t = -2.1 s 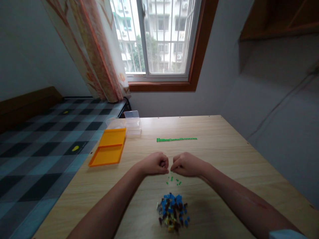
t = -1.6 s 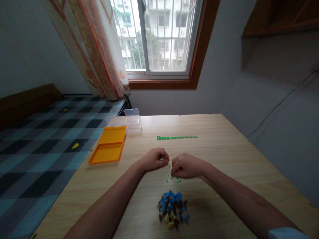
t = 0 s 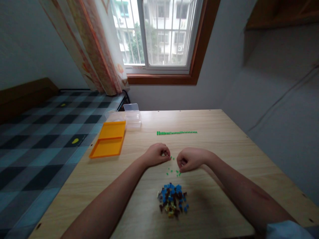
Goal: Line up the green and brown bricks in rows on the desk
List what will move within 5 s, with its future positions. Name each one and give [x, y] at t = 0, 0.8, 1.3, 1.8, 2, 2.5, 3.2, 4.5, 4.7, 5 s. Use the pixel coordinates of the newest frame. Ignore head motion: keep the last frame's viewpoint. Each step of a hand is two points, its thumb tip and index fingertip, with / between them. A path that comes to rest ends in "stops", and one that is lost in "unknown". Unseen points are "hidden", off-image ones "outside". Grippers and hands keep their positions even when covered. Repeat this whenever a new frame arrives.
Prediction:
small green brick: [177, 171] [178, 171] [172, 165] [172, 170] [172, 168] [172, 168] [172, 172] [175, 159] stops
small green brick: [167, 174] [167, 174] [167, 173] [167, 173] [165, 171] [166, 171] [168, 156] stops
left hand: [169, 158]/[169, 157] [169, 160]/[168, 158] [168, 175]/[169, 174] [165, 173]/[168, 173] [161, 170]/[164, 171] [163, 173]/[166, 172] [167, 156]/[168, 157] [167, 155]/[168, 155] [167, 156]/[169, 156] [168, 156]/[170, 157]
right hand: [182, 172]/[182, 170] [181, 171]/[183, 169] [175, 167]/[173, 167] [174, 172]/[173, 173] [174, 171]/[174, 171] [174, 169]/[172, 169] [174, 173]/[173, 173] [176, 160]/[176, 160] stops

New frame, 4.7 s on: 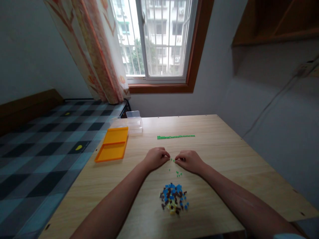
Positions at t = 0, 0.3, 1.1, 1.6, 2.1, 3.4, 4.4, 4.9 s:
small green brick: [174, 160] [173, 160] [173, 160] [173, 160] [173, 160] [173, 160] [177, 159] [190, 144]
small green brick: [175, 161] [174, 160] [176, 159] [179, 156] [198, 135] [195, 134] stops
small green brick: [169, 158] [170, 158] [168, 153] [169, 151] hidden hidden hidden hidden
left hand: [168, 158]/[169, 159] [169, 159]/[171, 160] [168, 153]/[168, 154] [167, 152]/[169, 152] stops
right hand: [177, 162]/[176, 162] [176, 161]/[176, 161] [178, 160]/[177, 161] [181, 157]/[180, 159] [199, 136]/[198, 137] [197, 135]/[195, 135] [180, 159]/[177, 161] [193, 143]/[190, 143]

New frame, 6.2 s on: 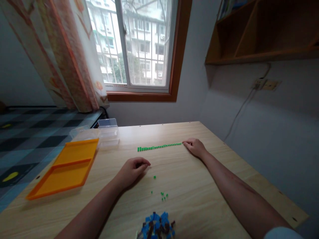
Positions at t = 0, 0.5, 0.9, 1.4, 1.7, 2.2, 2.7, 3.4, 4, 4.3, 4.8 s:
small green brick: [155, 177] [155, 177] [155, 177] [155, 177] [155, 177] [155, 178] [155, 177] [185, 142] stops
right hand: [184, 143]/[183, 144] [184, 144]/[183, 145] [184, 143]/[183, 145] [184, 143]/[182, 145] [174, 154]/[171, 155] [158, 180]/[155, 179] [158, 176]/[156, 177] [186, 143]/[185, 143] stops

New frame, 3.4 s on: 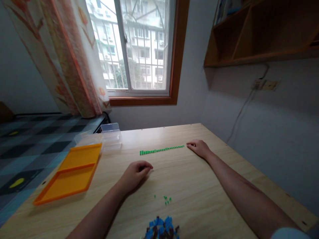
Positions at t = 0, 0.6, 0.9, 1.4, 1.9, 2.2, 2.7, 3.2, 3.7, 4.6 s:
left hand: [150, 169]/[152, 171] [150, 169]/[152, 170] [150, 169]/[152, 171] [150, 169]/[152, 171] [150, 169]/[152, 171] [150, 169]/[152, 171] [150, 169]/[152, 171] [151, 170]/[153, 171] [156, 196]/[156, 193] [155, 201]/[158, 201]
right hand: [188, 145]/[187, 145] [187, 146]/[186, 147] [187, 145]/[186, 146] [187, 146]/[186, 147] [188, 145]/[187, 147] [189, 145]/[188, 148] [188, 145]/[188, 148] [186, 146]/[185, 148] [169, 195]/[166, 196] [170, 197]/[167, 197]

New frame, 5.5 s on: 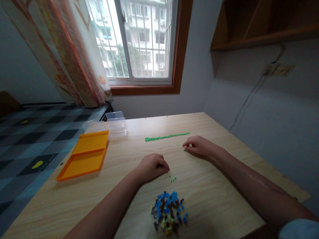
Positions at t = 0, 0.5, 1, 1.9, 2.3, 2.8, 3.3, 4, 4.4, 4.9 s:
small green brick: [184, 147] [184, 149] [189, 145] [191, 132] stops
small green brick: [175, 179] [175, 179] [175, 179] [175, 179] [175, 179] [175, 179] [175, 179] [176, 178] [193, 136] [193, 133]
left hand: [167, 171]/[169, 173] [166, 164]/[167, 161] [164, 159]/[165, 160] [164, 157]/[164, 159] stops
right hand: [187, 149]/[184, 149] [185, 149]/[184, 151] [192, 146]/[189, 146] [192, 131]/[191, 133] [191, 132]/[190, 133] [191, 132]/[189, 132] [183, 164]/[180, 167] [182, 177]/[179, 182] [195, 137]/[193, 137] [198, 132]/[196, 131]

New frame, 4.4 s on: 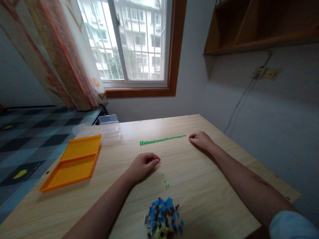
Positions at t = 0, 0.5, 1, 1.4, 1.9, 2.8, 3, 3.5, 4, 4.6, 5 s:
right hand: [191, 139]/[189, 140] [193, 134]/[191, 133] [190, 135]/[189, 135] [189, 135]/[188, 134] [192, 135]/[189, 133] [190, 136]/[187, 135] [190, 136]/[187, 135] [190, 136]/[187, 135] [195, 136]/[190, 134] [189, 144]/[189, 145] [176, 162]/[171, 164]

